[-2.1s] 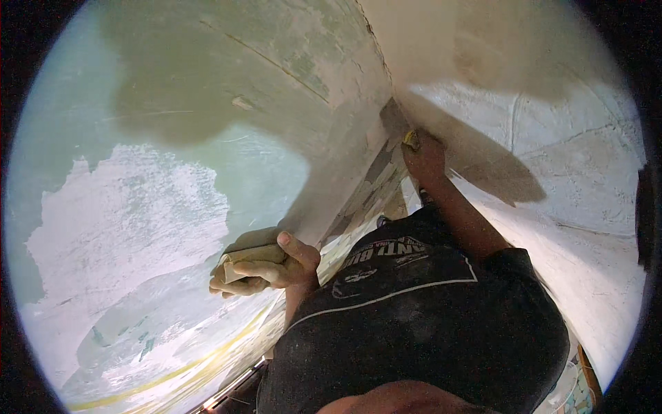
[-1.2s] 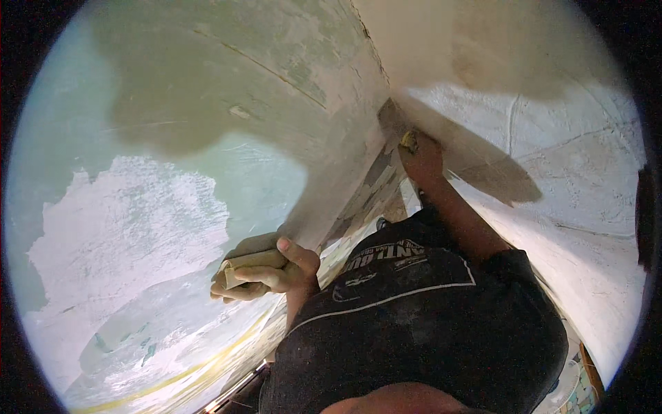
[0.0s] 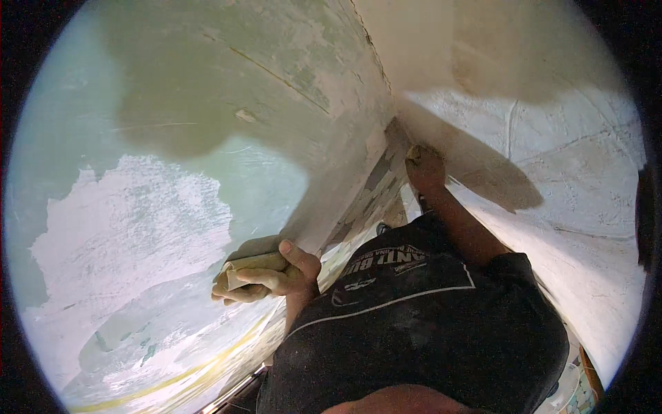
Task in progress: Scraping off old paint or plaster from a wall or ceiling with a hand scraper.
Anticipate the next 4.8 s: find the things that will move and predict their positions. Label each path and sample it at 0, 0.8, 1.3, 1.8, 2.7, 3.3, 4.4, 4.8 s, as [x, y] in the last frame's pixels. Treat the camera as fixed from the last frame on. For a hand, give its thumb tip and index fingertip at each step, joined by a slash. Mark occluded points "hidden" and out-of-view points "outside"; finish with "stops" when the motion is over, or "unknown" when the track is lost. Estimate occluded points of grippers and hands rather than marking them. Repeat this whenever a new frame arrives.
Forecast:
right hand: [404, 160]/[411, 149] [405, 164]/[410, 153] [410, 169]/[415, 160] [395, 165]/[407, 149] [399, 158]/[396, 135] [403, 164]/[399, 143] [397, 157]/[396, 135] [396, 153]/[396, 131]

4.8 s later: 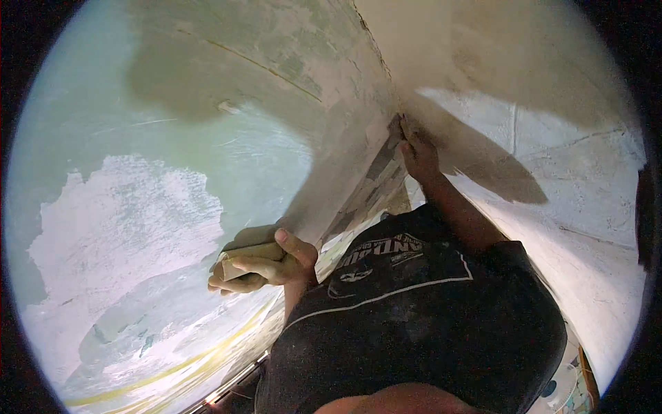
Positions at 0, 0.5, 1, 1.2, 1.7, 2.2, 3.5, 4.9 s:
metal scraper with yellow handle: [401, 137] [399, 125] [401, 124] [398, 121] [403, 132] [404, 130] [402, 134] [407, 143]
right hand: [400, 143]/[401, 120] [399, 134]/[398, 112] [397, 136]/[406, 109] [399, 141]/[403, 115] [403, 151]/[411, 129] [397, 150]/[405, 141] [403, 149]/[410, 142] [406, 157]/[413, 148]

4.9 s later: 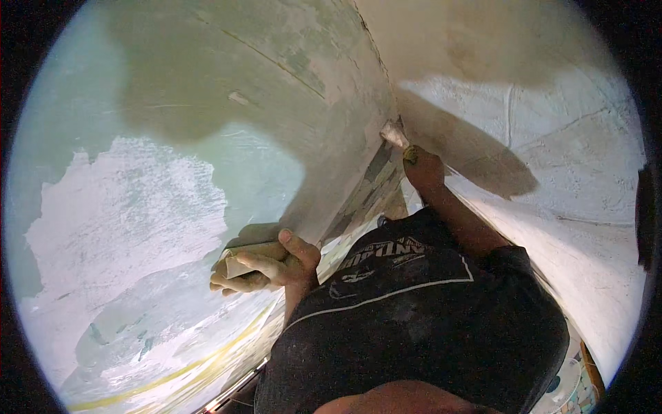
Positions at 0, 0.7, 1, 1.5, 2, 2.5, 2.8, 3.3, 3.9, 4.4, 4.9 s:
metal scraper with yellow handle: [402, 144] [397, 136] [392, 115] [392, 108] [382, 95] [393, 102] [394, 100] [388, 92] [393, 111] [377, 98] [375, 92]
left hand: [285, 233]/[233, 255] [285, 234]/[234, 252] [284, 234]/[233, 252] [285, 232]/[235, 251] [285, 231]/[236, 251] [284, 229]/[240, 246] [284, 232]/[242, 248] [286, 231]/[246, 251] [286, 232]/[244, 249] [272, 234]/[241, 248] [265, 248]/[233, 257]
right hand: [402, 158]/[408, 148] [395, 150]/[403, 141] [389, 137]/[399, 128] [387, 136]/[396, 128] [381, 124]/[392, 117] [389, 126]/[398, 122] [390, 122]/[401, 117] [384, 122]/[395, 118] [393, 132]/[402, 119] [381, 131]/[395, 99] [381, 119]/[373, 77]

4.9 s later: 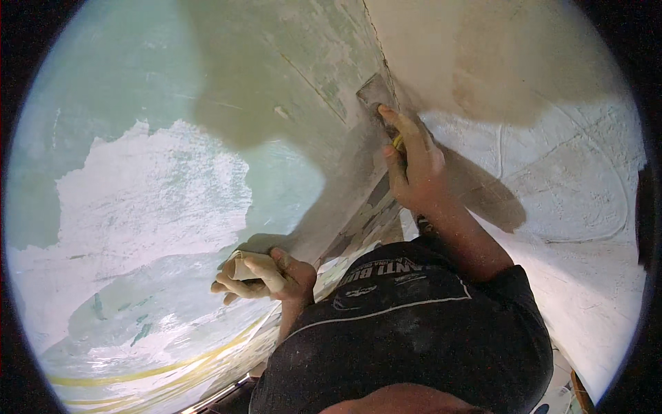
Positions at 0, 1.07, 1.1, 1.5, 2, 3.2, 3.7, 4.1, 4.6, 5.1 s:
metal scraper with yellow handle: [389, 122] [391, 136] [392, 135] [392, 134] [396, 143] [396, 148] [395, 143] [393, 141] [380, 119] [388, 125]
right hand: [391, 146]/[388, 108] [395, 142]/[382, 106] [396, 142]/[383, 108] [396, 144]/[388, 112] [396, 157]/[391, 136] [396, 156]/[387, 127] [399, 150]/[388, 118] [394, 151]/[385, 119] [383, 136]/[372, 97] [383, 133]/[375, 99]

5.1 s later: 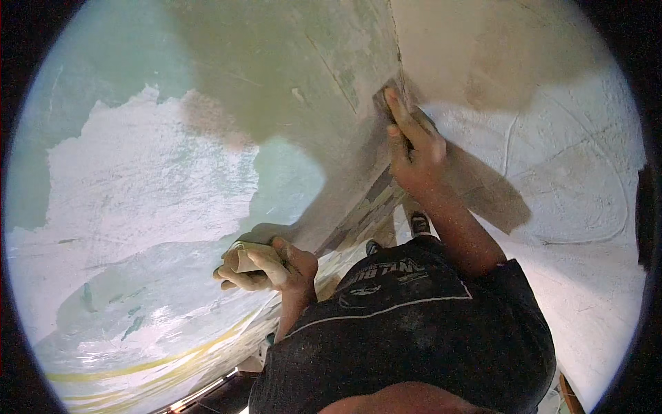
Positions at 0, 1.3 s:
metal scraper with yellow handle: [397, 119] [308, 254]
folded tan sandpaper: [251, 258] [264, 295]
left hand: [273, 244]/[248, 247] [292, 287]/[279, 287]
right hand: [391, 126]/[387, 92] [308, 259]/[303, 246]

